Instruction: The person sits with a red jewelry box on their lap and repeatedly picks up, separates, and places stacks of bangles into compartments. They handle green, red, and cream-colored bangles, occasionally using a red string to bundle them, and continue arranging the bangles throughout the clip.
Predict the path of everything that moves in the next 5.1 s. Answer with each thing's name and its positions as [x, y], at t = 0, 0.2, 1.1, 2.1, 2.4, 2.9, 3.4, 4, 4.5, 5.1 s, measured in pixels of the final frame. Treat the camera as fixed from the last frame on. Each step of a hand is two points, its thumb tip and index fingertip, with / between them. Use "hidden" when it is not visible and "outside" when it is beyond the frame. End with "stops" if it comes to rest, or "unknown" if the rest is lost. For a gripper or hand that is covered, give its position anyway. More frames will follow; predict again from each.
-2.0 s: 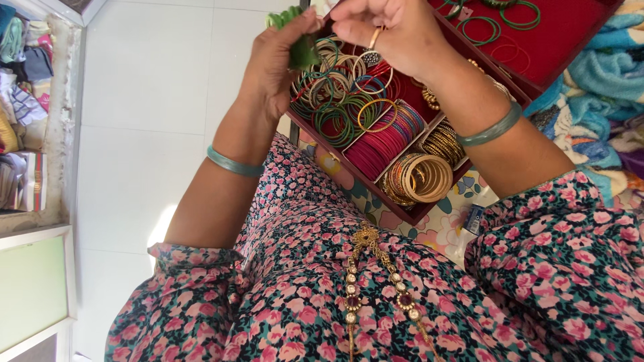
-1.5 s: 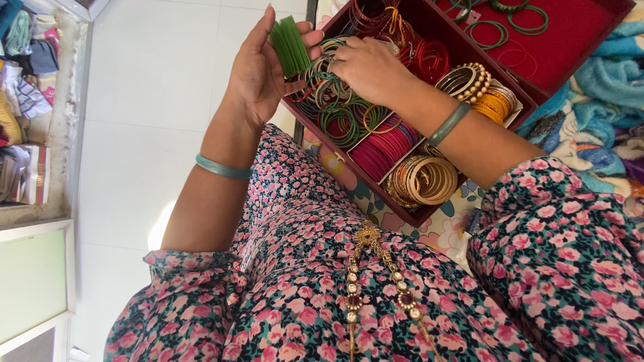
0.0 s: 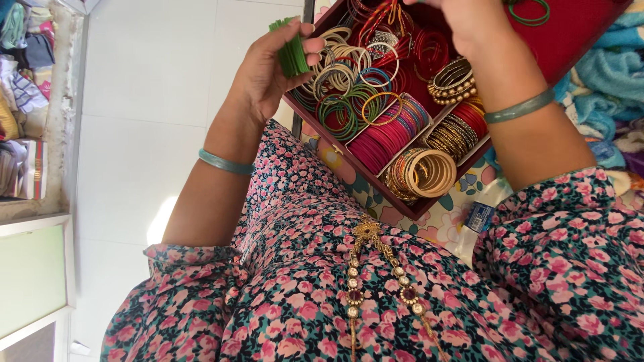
stack of green bangles: [290, 48] [287, 44] [273, 48] [290, 54] [361, 40] [354, 37] [362, 39] [369, 57] [376, 48] [349, 34]
teal, green and cream bangle bunch: hidden hidden [321, 86] [475, 5] [429, 20] [398, 26] [430, 29] [530, 51] hidden hidden
red and yellow string: hidden hidden hidden [454, 39] [429, 64] [403, 76] [419, 77] [484, 65] [566, 55] [568, 51]
left hand: [293, 24]/[307, 30] [296, 32]/[306, 30] [276, 30]/[288, 31] [300, 36]/[310, 40] [392, 56]/[384, 41] [387, 54]/[381, 39] [389, 51]/[384, 44] [380, 37]/[391, 32] [339, 9]/[398, 27] outside/[373, 3]

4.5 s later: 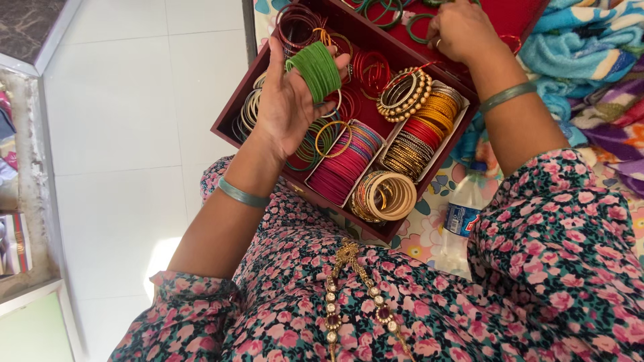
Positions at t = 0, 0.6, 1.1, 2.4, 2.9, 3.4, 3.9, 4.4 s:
stack of green bangles: [316, 71] [286, 64] [234, 61] [246, 85] [244, 93] [260, 98] [233, 87] [229, 85]
red and yellow string: [503, 42] [503, 39] [479, 49] stops
small bunch of green bangles: [314, 143] [314, 143] [314, 143] [297, 134] [290, 98] [257, 103] hidden hidden
yellow and dark green bangles: [333, 139] [333, 139] [333, 139] [333, 139] [333, 139] [333, 139] [333, 139] [312, 134]
left hand: [270, 44]/[334, 48] [215, 37]/[304, 32] [156, 35]/[252, 32] [175, 60]/[265, 59] [228, 72]/[259, 77] [256, 79]/[273, 81] [222, 65]/[236, 60] [207, 67]/[230, 59]
right hand: [436, 46]/[432, 38] [435, 43]/[439, 34] [334, 83]/[329, 70] [323, 116]/[324, 107] [321, 85]/[319, 72] [283, 99]/[286, 82] [312, 93]/[312, 85] [324, 130]/[320, 127]

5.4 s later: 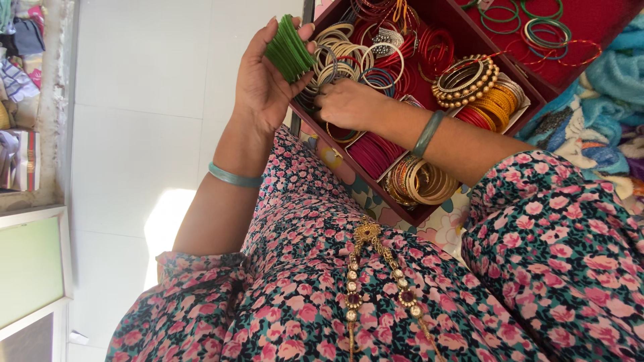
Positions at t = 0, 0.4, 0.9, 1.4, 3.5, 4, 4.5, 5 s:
stack of green bangles: [288, 49] [273, 45] [266, 40] [272, 41] [313, 47] [300, 37] [289, 37] [283, 39]
yellow and dark green bangles: [344, 126] [347, 109] [388, 22] [350, 53] hidden hidden hidden hidden
large bunch of cream bangles: [337, 56] [337, 56] [337, 56] [337, 56] [337, 56] [337, 56] [337, 56] [334, 70]
left hand: [272, 24]/[295, 21] [252, 19]/[277, 16] [243, 15]/[267, 11] [250, 17]/[273, 13] [301, 20]/[324, 21] [284, 11]/[309, 11] [273, 12]/[297, 10] [265, 14]/[290, 11]
right hand: [334, 115]/[336, 114] [351, 112]/[352, 103] [410, 1]/[398, 10] [340, 84]/[339, 55] unknown

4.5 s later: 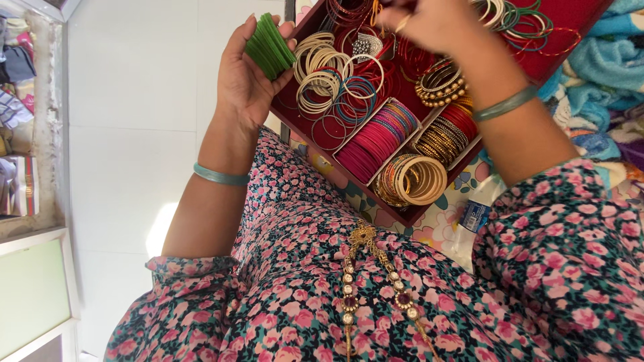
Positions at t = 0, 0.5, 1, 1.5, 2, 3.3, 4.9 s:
stack of green bangles: [269, 46] [262, 48] [264, 50] [265, 52] [265, 53] [265, 50] [310, 46]
large bunch of cream bangles: [320, 70] [315, 76] [314, 80] [314, 77] [316, 78] [364, 39] [519, 9]
left hand: [250, 22]/[275, 19] [242, 25]/[268, 20] [246, 27]/[271, 23] [246, 28]/[271, 24] [248, 28]/[272, 25] [247, 26]/[271, 22] [343, 60]/[331, 40]

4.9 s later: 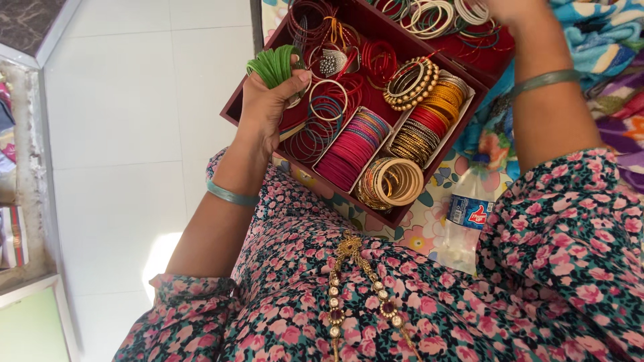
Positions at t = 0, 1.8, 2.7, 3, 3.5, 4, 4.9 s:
stack of green bangles: [275, 66] [251, 59] [233, 66] [231, 66] [231, 68] [233, 69] [249, 72]
large bunch of cream bangles: [471, 8] [450, 26] stops
blue and cream bangle bunch: [318, 123] [318, 123] [295, 127] [289, 108] [286, 105] [297, 105] [318, 57]
left hand: [307, 76]/[295, 58] [237, 35]/[265, 38] [226, 46]/[246, 45] [222, 47]/[242, 45] [225, 47]/[245, 47] [226, 48]/[246, 47] [245, 50]/[265, 50]
right hand: [464, 9]/outside [367, 57]/[365, 36] [313, 132]/[311, 127] [307, 125]/[308, 114] [316, 121]/[315, 110] [320, 134]/[320, 116] [327, 76]/[330, 66]

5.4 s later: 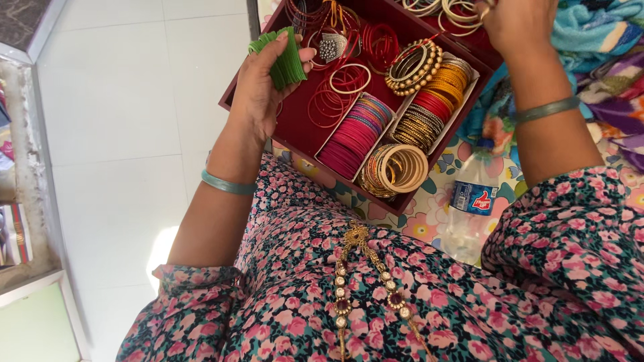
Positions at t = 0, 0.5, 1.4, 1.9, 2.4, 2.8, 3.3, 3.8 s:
stack of green bangles: [282, 57] [259, 55] [231, 55] [238, 54] [266, 55] [267, 58] [274, 63] [273, 64]
blue and cream bangle bunch: [394, 36] [489, 24] stops
few white bangles: [286, 67] [286, 67] [265, 96] [291, 88] [383, 37] [448, 2] hidden hidden
bunch of red bangles: [380, 45] [380, 45] [380, 45] [380, 45] [380, 45] [380, 45] [371, 37] [380, 12]
left hand: [281, 38]/[297, 39] [255, 33]/[274, 34] [225, 30]/[247, 32] [232, 31]/[253, 29] [266, 35]/[280, 37] [266, 39]/[283, 42] [252, 32]/[289, 42] [260, 37]/[287, 45]

